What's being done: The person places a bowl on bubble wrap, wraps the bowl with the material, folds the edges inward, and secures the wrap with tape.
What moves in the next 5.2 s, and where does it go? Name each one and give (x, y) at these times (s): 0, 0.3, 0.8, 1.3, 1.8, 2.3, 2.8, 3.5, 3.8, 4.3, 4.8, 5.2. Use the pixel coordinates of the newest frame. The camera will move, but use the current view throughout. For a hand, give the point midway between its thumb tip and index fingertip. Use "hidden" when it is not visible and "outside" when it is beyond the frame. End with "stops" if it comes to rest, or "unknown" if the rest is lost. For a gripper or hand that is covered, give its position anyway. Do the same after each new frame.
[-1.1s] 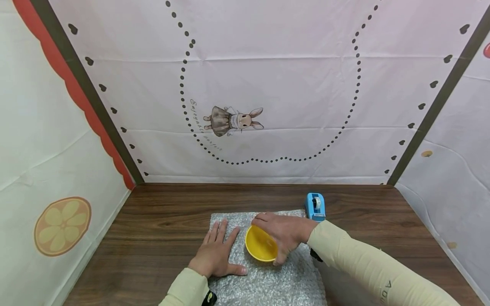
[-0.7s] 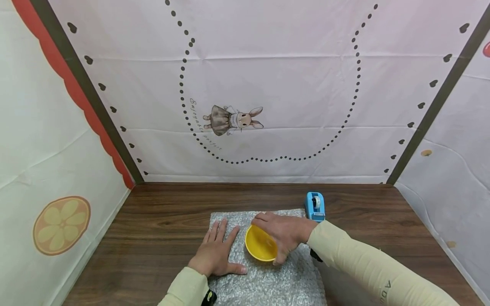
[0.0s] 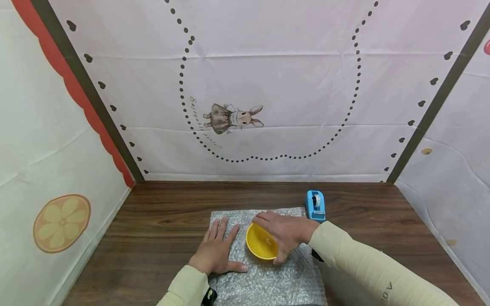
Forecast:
right hand: (252, 239) (252, 240) (253, 239) (257, 238) (263, 237) (270, 237) (279, 241) (289, 248) (292, 252) (292, 265) (286, 279) (285, 283)

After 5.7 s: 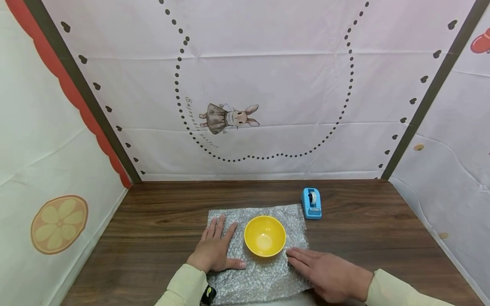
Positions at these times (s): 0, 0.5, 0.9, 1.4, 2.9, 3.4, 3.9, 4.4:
right hand: (287, 270) (293, 267) (293, 263) (294, 261) (281, 248) (278, 246) (276, 242) (273, 239)

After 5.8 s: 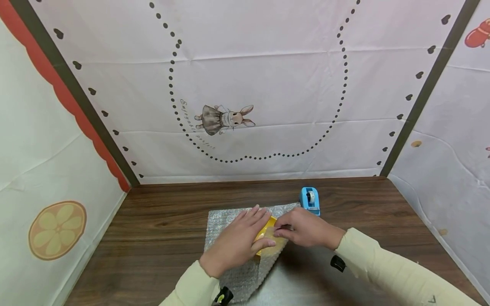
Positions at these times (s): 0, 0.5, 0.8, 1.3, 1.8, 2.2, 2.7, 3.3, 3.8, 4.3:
left hand: (262, 225) (261, 231) (258, 228) (253, 227) (247, 226) stops
right hand: (262, 235) (262, 233) (265, 233) (271, 230) (276, 226) (279, 226) (279, 228) (281, 222) (281, 209) (284, 207)

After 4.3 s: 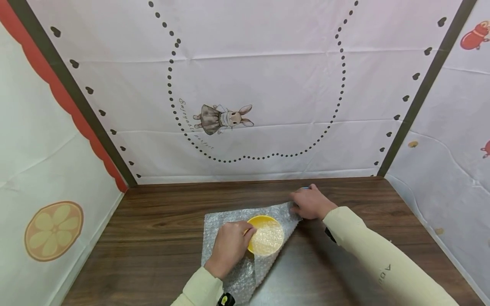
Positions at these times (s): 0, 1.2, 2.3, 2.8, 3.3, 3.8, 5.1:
right hand: (282, 207) (273, 198) (255, 207) (250, 219) (248, 228) (251, 233) (257, 246)

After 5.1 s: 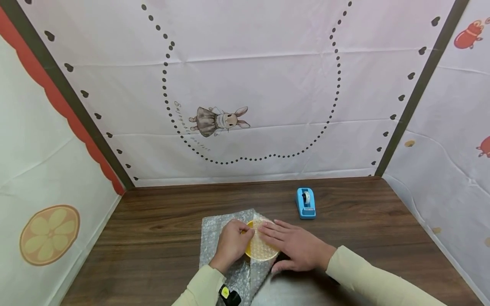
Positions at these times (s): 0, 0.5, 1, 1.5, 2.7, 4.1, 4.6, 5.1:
bubble wrap sheet: (244, 259) (243, 259) (240, 256) (237, 255) (237, 254) (251, 259) (251, 248) (246, 243)
left hand: (243, 232) (244, 232) (223, 218) (199, 220) (205, 209) (238, 219) (253, 231) (256, 235)

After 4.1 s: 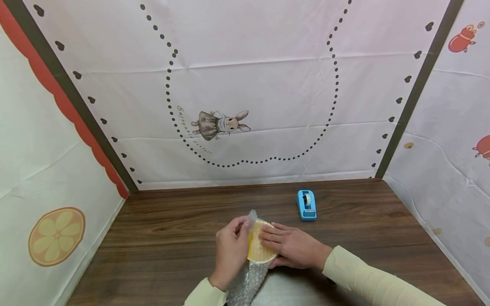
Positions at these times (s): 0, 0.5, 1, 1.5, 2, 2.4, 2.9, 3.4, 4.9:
bubble wrap sheet: (252, 259) (252, 249) (247, 244) (245, 243) (243, 246) (242, 247) (254, 257) (246, 261) (247, 259)
left hand: (239, 220) (254, 232) (257, 236) (257, 237) (249, 232) (247, 234) (241, 243) (210, 269) (216, 291)

